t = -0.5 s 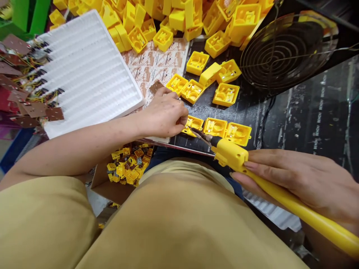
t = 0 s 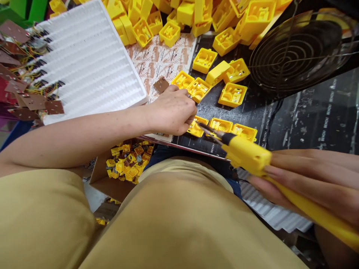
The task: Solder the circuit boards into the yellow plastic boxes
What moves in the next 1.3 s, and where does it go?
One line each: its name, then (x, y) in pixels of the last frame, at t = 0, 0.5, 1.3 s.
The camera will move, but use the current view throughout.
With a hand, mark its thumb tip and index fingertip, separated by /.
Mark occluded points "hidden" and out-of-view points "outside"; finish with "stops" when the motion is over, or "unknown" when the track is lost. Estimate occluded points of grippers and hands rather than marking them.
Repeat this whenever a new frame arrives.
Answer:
yellow soldering gun: (264, 168) (289, 135) (226, 115)
yellow plastic box: (220, 127) (220, 127) (197, 125)
yellow plastic box: (244, 134) (244, 134) (211, 134)
left hand: (184, 121)/(181, 126) (185, 111)/(184, 114) (167, 114)/(173, 109)
right hand: (241, 179)/(245, 174) (255, 149)/(283, 120) (198, 140)/(207, 122)

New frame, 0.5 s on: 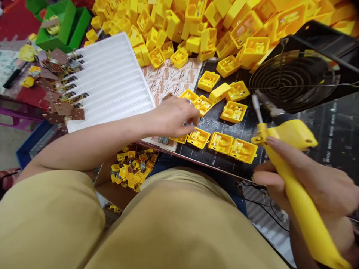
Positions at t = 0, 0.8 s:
yellow soldering gun: (283, 153) (227, 130)
yellow plastic box: (220, 143) (199, 138)
yellow plastic box: (243, 151) (213, 147)
left hand: (189, 124)/(188, 127) (173, 126)/(178, 122)
right hand: (254, 165)/(276, 140) (201, 152)/(209, 136)

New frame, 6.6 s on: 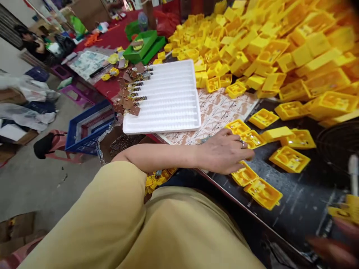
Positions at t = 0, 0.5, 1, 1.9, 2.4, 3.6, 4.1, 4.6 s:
yellow soldering gun: hidden hidden hidden outside hidden (316, 206) (327, 241) outside
yellow plastic box: (263, 193) (263, 193) (263, 193) (263, 193) (263, 193) (265, 188) (271, 193) (271, 193)
small wired circuit board: hidden hidden (217, 100) (255, 159) (258, 151) hidden hidden hidden
small wired circuit board: hidden hidden (200, 116) (288, 178) outside (353, 240) stops
left hand: (243, 162)/(240, 160) (159, 63)/(145, 73) (224, 90)/(201, 94) (266, 169)/(261, 158) (260, 148)/(252, 144) (254, 170)/(249, 172) (255, 172)/(247, 172) (252, 171)/(246, 173)

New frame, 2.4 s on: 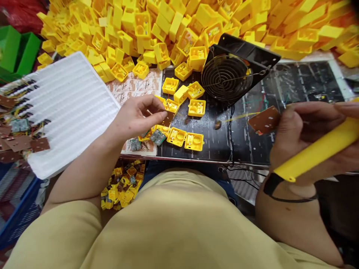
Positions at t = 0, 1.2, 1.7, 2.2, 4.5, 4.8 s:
yellow soldering gun: (325, 146) (213, 133) (225, 150) (238, 170) (241, 175) (263, 163)
small wired circuit board: (265, 120) (239, 137) stops
left hand: (165, 116)/(161, 116) (179, 133)/(179, 136) (182, 133)/(179, 136) (180, 134)/(179, 137) (179, 138)/(177, 142) (179, 138)/(177, 142)
right hand: (280, 118)/(310, 100) (194, 150)/(193, 141) unknown

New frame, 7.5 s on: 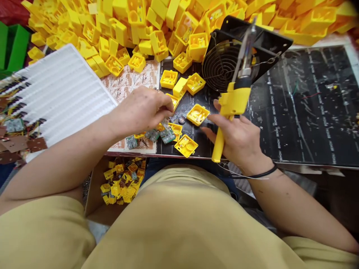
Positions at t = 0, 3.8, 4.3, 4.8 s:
yellow soldering gun: (230, 108) hidden (258, 151) (249, 137)
left hand: (170, 113)/(172, 116) (185, 117)/(183, 117) (185, 117)/(183, 118) (187, 117)/(189, 119)

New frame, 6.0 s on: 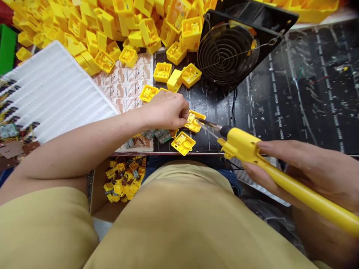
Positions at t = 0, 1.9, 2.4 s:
yellow plastic box: (183, 143) (183, 143) (108, 163)
left hand: (180, 120)/(181, 123) (114, 198)/(121, 181) (118, 170)/(123, 153)

